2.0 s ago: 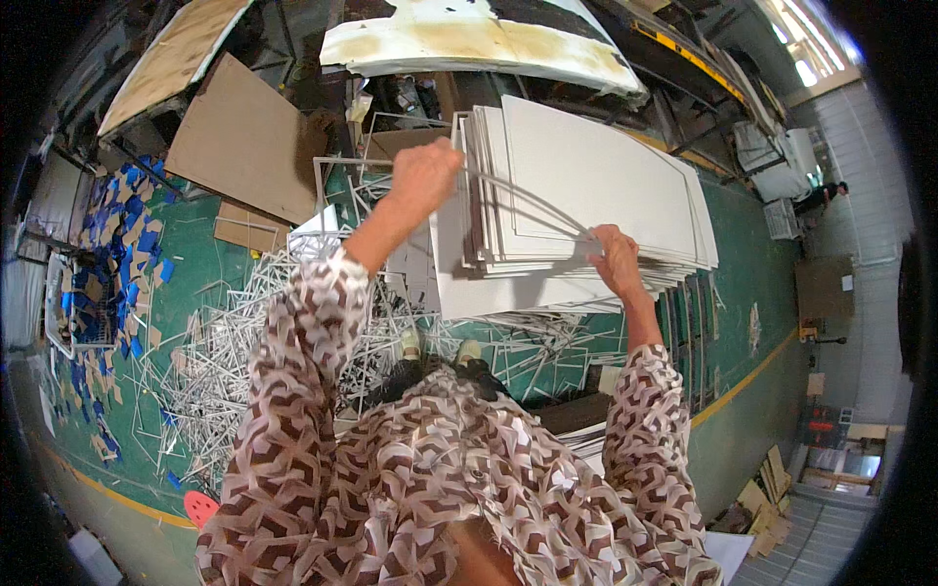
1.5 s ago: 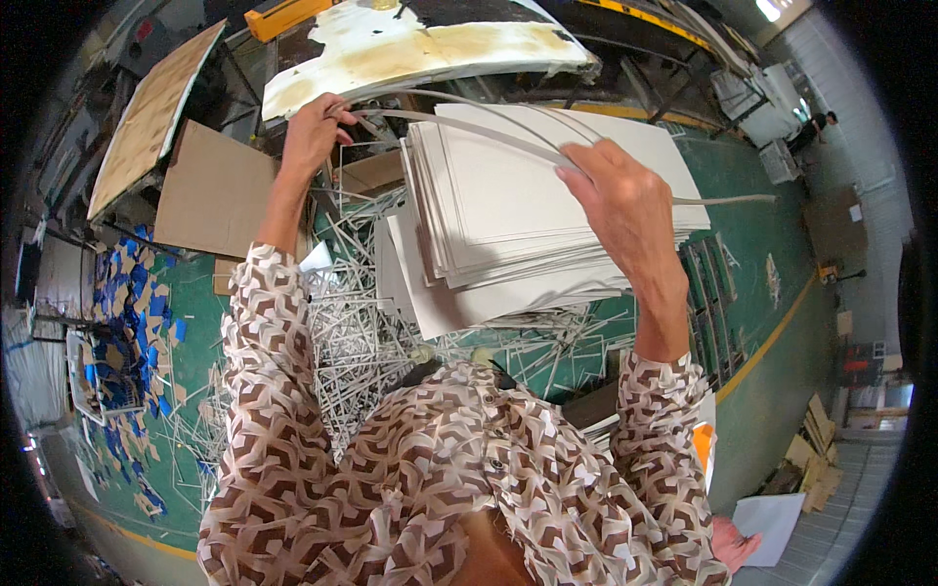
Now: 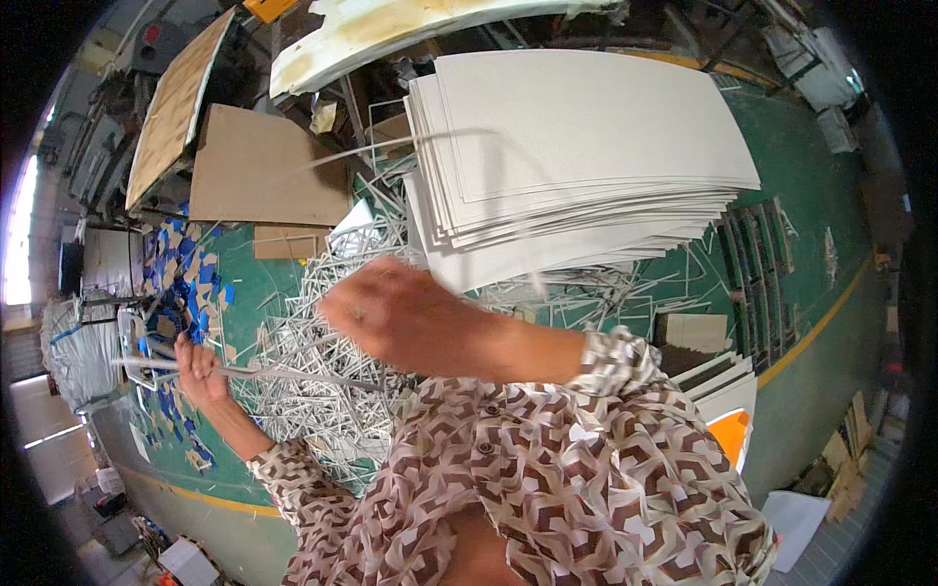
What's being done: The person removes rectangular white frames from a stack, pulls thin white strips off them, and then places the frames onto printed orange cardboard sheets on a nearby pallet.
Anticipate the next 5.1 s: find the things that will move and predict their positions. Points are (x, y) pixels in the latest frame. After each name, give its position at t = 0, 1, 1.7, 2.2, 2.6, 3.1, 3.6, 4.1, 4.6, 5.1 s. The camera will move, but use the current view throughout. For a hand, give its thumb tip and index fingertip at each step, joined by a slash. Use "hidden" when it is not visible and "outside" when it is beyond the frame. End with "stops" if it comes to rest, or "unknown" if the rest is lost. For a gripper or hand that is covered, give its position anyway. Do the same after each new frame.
white cardboard sheets: (594, 125) (590, 131) (582, 130) (605, 124) (597, 124) (591, 140) (595, 139) (605, 130) (604, 128) (620, 122)
thin white cardboard border strips: hidden hidden hidden hidden (467, 166) (470, 186) (479, 187) (494, 184) (512, 157) (491, 197)
left hand: (179, 346)/(181, 337) (488, 212)/(473, 199) (451, 208)/(448, 210) (474, 190)/(479, 193) (471, 198)/(474, 201) (481, 212)/(492, 208) (503, 239)/(504, 209) (515, 216)/(517, 213) (540, 214)/(544, 217) (517, 219)/(519, 201)
right hand: (364, 323)/(344, 307) (521, 223)/(516, 193) (512, 212)/(501, 197) (536, 202)/(525, 185) (536, 200)/(524, 177) (542, 263)/(513, 236) (570, 247)/(561, 216) (569, 232)/(554, 178) (581, 230)/(565, 170) (635, 218)/(584, 176)

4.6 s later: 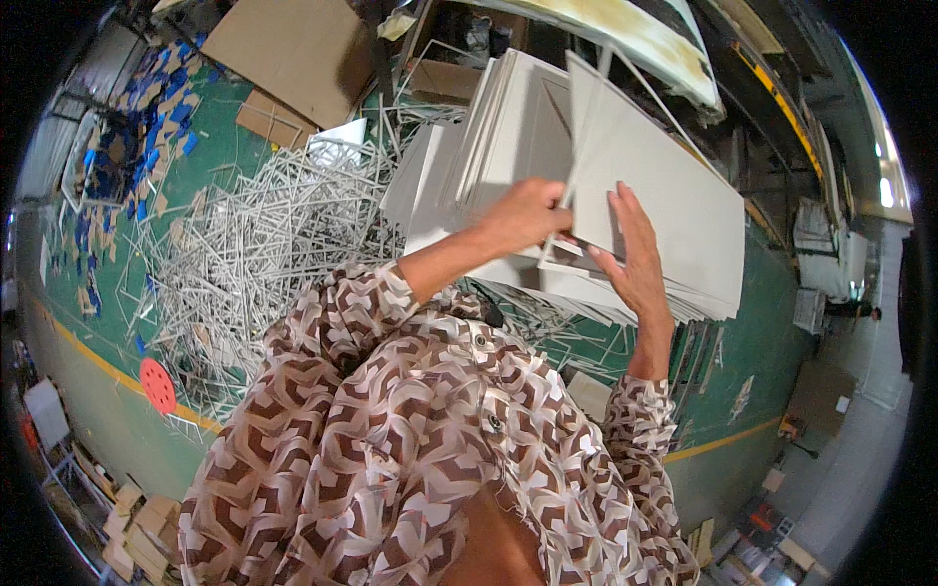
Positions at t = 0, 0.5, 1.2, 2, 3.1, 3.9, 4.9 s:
white cardboard sheets: (660, 183) (672, 188) (664, 195) (649, 123) (626, 165) (645, 149) (634, 159)
thin white cardboard border strips: (579, 154) (529, 176) (533, 173) (594, 298) (580, 314) (573, 227) (563, 244)
left hand: (574, 217)/(572, 222) (544, 210)/(550, 195) (539, 195)/(543, 183) (555, 356)/(559, 353) (552, 372)/(538, 382) (527, 224)/(505, 183) (524, 211)/(515, 213)
right hand: (596, 253)/(617, 195) (655, 270)/(646, 209) (634, 275)/(635, 230) (620, 158)/(596, 112) (586, 208)/(581, 174) (629, 176)/(630, 163) (611, 193)/(612, 178)

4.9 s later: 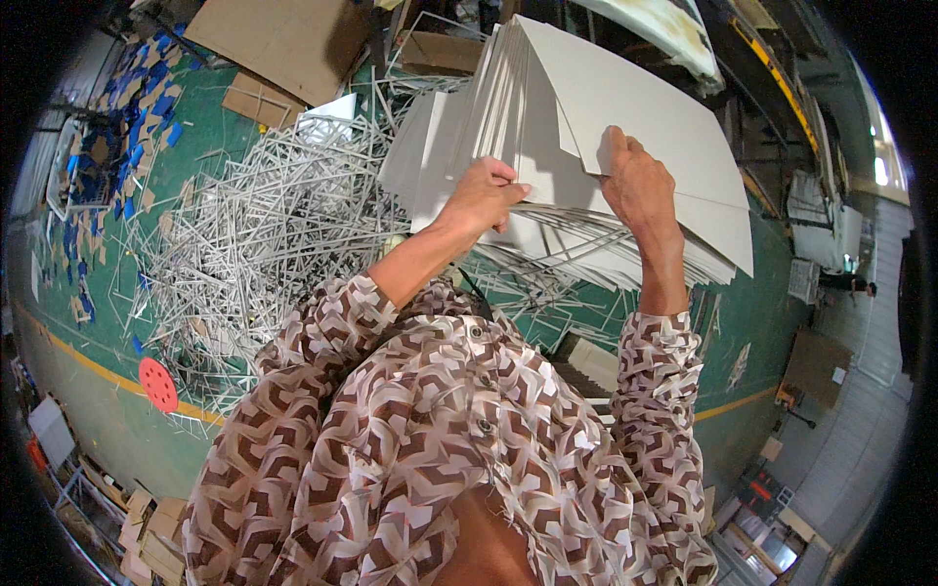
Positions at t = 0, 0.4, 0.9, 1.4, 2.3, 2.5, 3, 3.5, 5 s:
white cardboard sheets: (645, 132) (641, 137) (609, 146) (605, 144) (596, 129) (720, 128) (714, 90) (801, 135) (593, 158)
thin white cardboard border strips: (572, 220) (561, 237) (522, 267) (519, 267) (572, 183) (576, 261) (366, 251) (208, 280) hidden
single thin white strip: hidden hidden hidden hidden hidden hidden hidden (531, 77) outside
left hand: (531, 186)/(520, 187) (510, 210)/(512, 198) (513, 228)/(514, 207) (515, 228)/(519, 211) (506, 133)/(517, 156) (527, 250)/(528, 258) (281, 248)/(280, 260) (181, 322)/(185, 323) (163, 50)/(167, 49)
right hand: (620, 167)/(622, 151) (613, 190)/(615, 171) (553, 228)/(569, 177) (537, 235)/(551, 173) (666, 260)/(682, 216) (770, 253)/(793, 231) (801, 185)/(817, 183) unknown

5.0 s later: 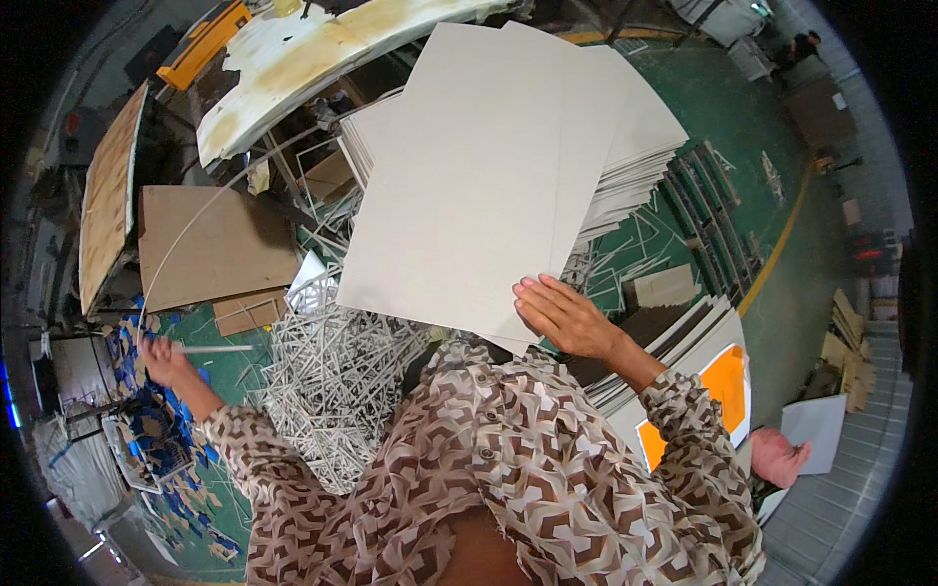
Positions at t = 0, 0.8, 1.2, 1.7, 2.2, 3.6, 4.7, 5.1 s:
white cardboard sheets: (476, 183) (474, 187) (511, 208) (540, 187) (588, 138) (551, 153) (578, 122) (550, 150)
thin white cardboard border strips: hidden hidden hidden hidden hidden (429, 206) (408, 239) (414, 243)
left hand: (145, 342)/(147, 340) (331, 286)/(343, 274) (398, 264)/(389, 254) (411, 165)/(417, 171) (438, 231)/(435, 225) (473, 263)/(474, 243) (435, 270)/(420, 256) (443, 287)/(422, 268)
right hand: (541, 319)/(527, 301) (535, 238)/(547, 222) (572, 277)/(583, 258) (601, 249)/(605, 235) (608, 191)/(613, 183) (564, 228)/(571, 252) (638, 192)/(625, 185) (590, 223)/(580, 214)

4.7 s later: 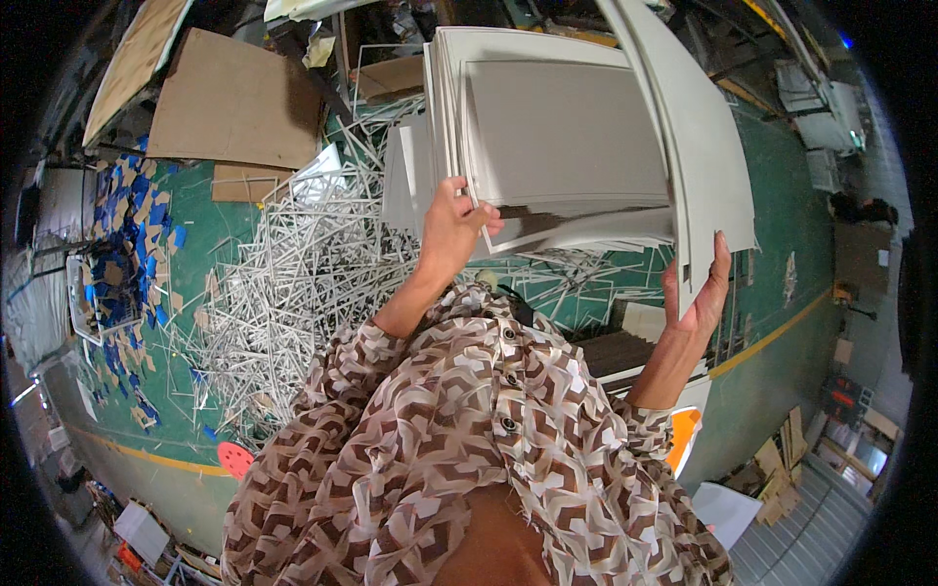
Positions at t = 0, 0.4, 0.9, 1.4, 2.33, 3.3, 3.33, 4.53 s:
white cardboard sheets: (701, 139) (656, 148) (649, 145) (642, 137) (638, 129) (657, 123) (658, 120) (630, 162)
thin white cardboard border strips: (469, 161) (474, 168) (469, 169) (460, 172) (470, 161) (596, 268) (601, 268) hidden
left hand: (484, 205)/(472, 185) (485, 226)/(470, 197) (480, 215)/(461, 193) (472, 216)/(459, 203) (484, 185)/(482, 175) (584, 342)/(582, 340) (586, 347)/(584, 344) (431, 218)/(440, 209)
right hand: (724, 233)/(714, 221) (663, 236)/(653, 221) (650, 234)/(638, 222) (639, 227)/(631, 217) (638, 219)/(626, 209) (685, 211)/(670, 196) (690, 210)/(674, 194) (625, 259)/(610, 263)

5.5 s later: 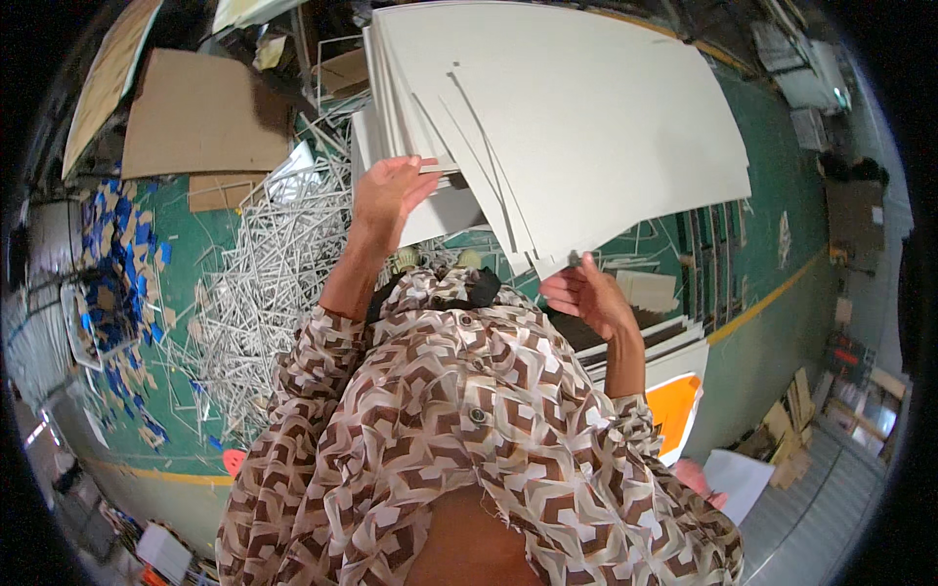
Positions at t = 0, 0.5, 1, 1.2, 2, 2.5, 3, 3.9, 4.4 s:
white cardboard sheets: (608, 139) (622, 127) (605, 110) (607, 112) (612, 121) (614, 106) (609, 107) (604, 120) (629, 117)
thin white cardboard border strip: hidden hidden (457, 172) (465, 183) (501, 195) (549, 236) (676, 228) (653, 234) (653, 234)
left hand: (417, 163)/(416, 163) (423, 161)/(407, 150) (474, 219)/(467, 208) (479, 233)/(475, 221) (526, 265)/(491, 202) (528, 248)/(522, 215) (567, 354)/(570, 345) (474, 190)/(482, 192) (527, 145)/(532, 155)
right hand: (586, 253)/(558, 273) (599, 220)/(575, 212) (539, 177)/(527, 172) (543, 196)/(526, 193) (585, 218)/(559, 241) (612, 210)/(597, 218) (605, 201)/(590, 212) (556, 199)/(560, 231) (561, 191)/(567, 225)

